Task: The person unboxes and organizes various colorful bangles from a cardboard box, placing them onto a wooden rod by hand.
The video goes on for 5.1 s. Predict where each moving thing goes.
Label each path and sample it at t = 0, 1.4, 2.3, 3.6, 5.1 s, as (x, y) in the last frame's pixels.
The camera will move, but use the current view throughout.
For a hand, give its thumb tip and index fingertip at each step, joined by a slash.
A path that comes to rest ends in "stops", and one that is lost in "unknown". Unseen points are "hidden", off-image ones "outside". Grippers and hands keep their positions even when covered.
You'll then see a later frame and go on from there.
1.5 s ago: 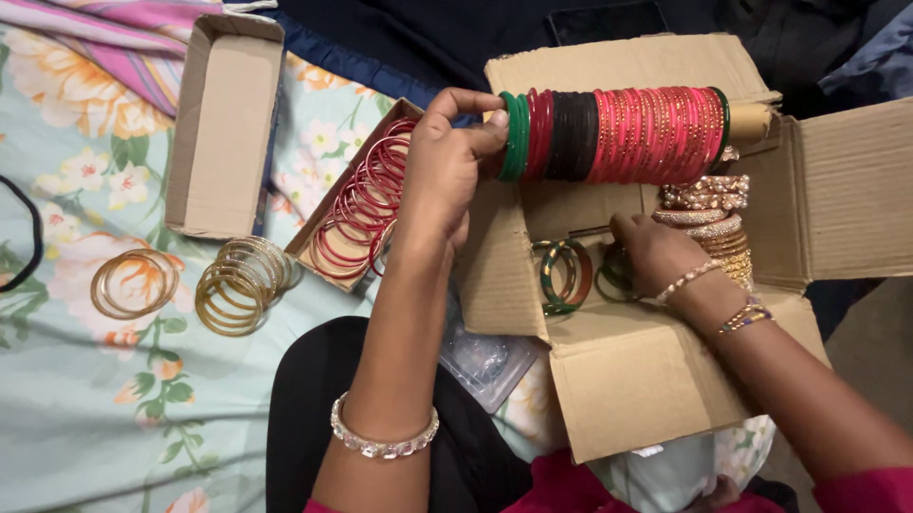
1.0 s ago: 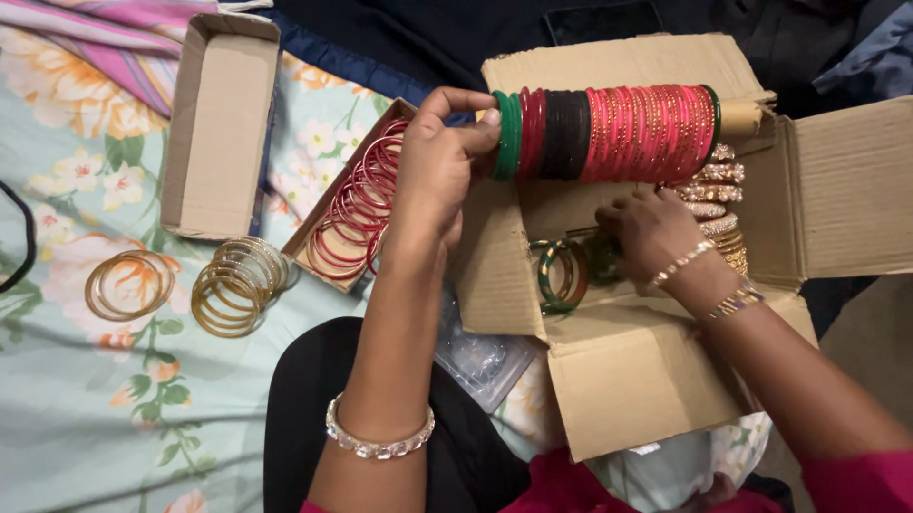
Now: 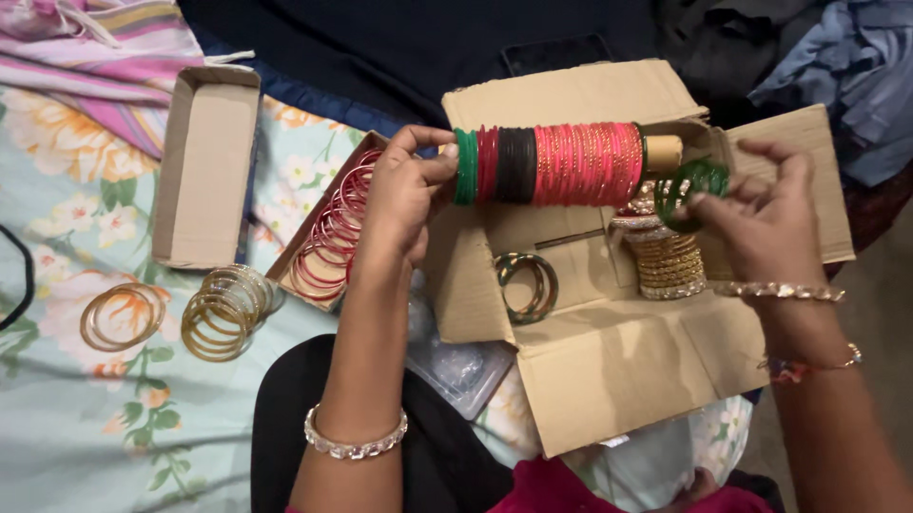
wooden rod stacked with colorful bangles: (556, 164) (581, 174) (573, 163) (589, 190) (605, 229)
bunch of dark green bangles: (692, 194) (671, 176) (665, 160) (673, 203) (632, 273)
single dark green bangle: hidden (564, 256) (578, 257) (696, 193) hidden
left hand: (455, 154)/(450, 140) (477, 155)/(474, 145) (467, 154)/(460, 138) (484, 151)/(474, 135) (569, 162)/(558, 160)
right hand: (699, 198)/(746, 146) (680, 204)/(702, 155) (576, 275)/(582, 270) (678, 228)/(708, 186) (639, 282)/(658, 248)

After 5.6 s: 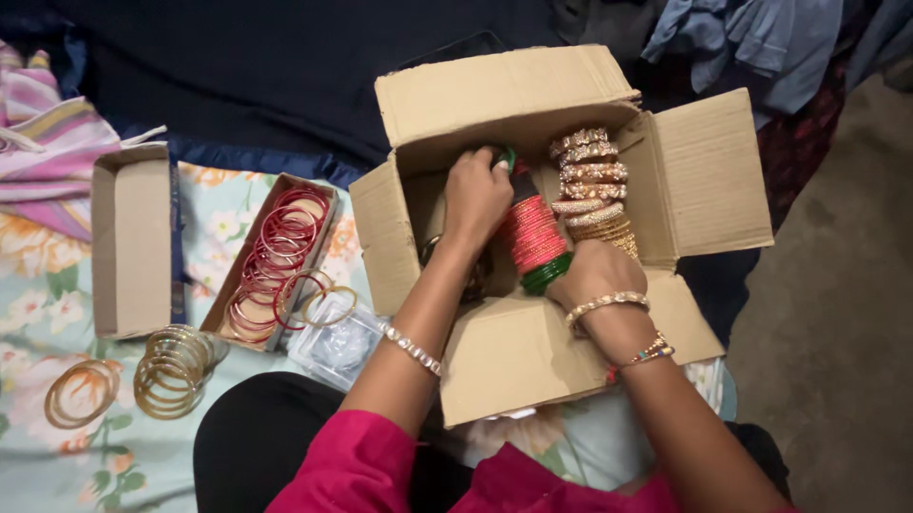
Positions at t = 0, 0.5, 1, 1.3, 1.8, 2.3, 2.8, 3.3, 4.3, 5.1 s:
wooden rod stacked with colorful bangles: (531, 225) (542, 216) (539, 212) (537, 214) (532, 216) (545, 221) (554, 223) (553, 230) (562, 239) (569, 231)
bunch of dark green bangles: (546, 272) (550, 263) (550, 261) (549, 258) (538, 284) (540, 288) (547, 289) (561, 285) (567, 300) (575, 290)
left hand: (498, 162)/(493, 158) (526, 163)/(501, 140) (509, 150)/(487, 155) (503, 159)/(499, 145) (489, 168)/(503, 141) (534, 163)/(528, 151) (535, 173)/(539, 151) (553, 170)/(534, 151) (540, 174)/(554, 187) (545, 170)/(549, 179)
right hand: (555, 287)/(581, 275) (560, 268)/(588, 255) (557, 279)/(577, 254) (534, 281)/(560, 259) (509, 267)/(563, 234) (520, 257)/(548, 234) (525, 244)/(571, 218) (579, 216)/(580, 220) (581, 175)/(566, 145) (597, 156)/(569, 137)

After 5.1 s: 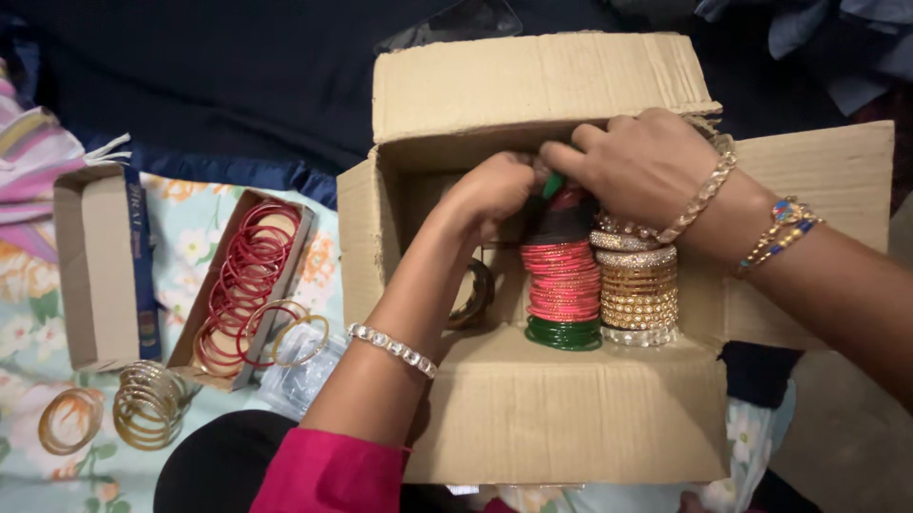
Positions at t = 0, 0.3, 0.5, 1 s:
left hand: (538, 180)/(545, 188) (549, 149)/(553, 162) (545, 150)/(535, 147) (574, 146)/(542, 158)
right hand: (592, 179)/(558, 153) (580, 181)/(566, 141) (576, 175)/(572, 139) (580, 166)/(588, 149)

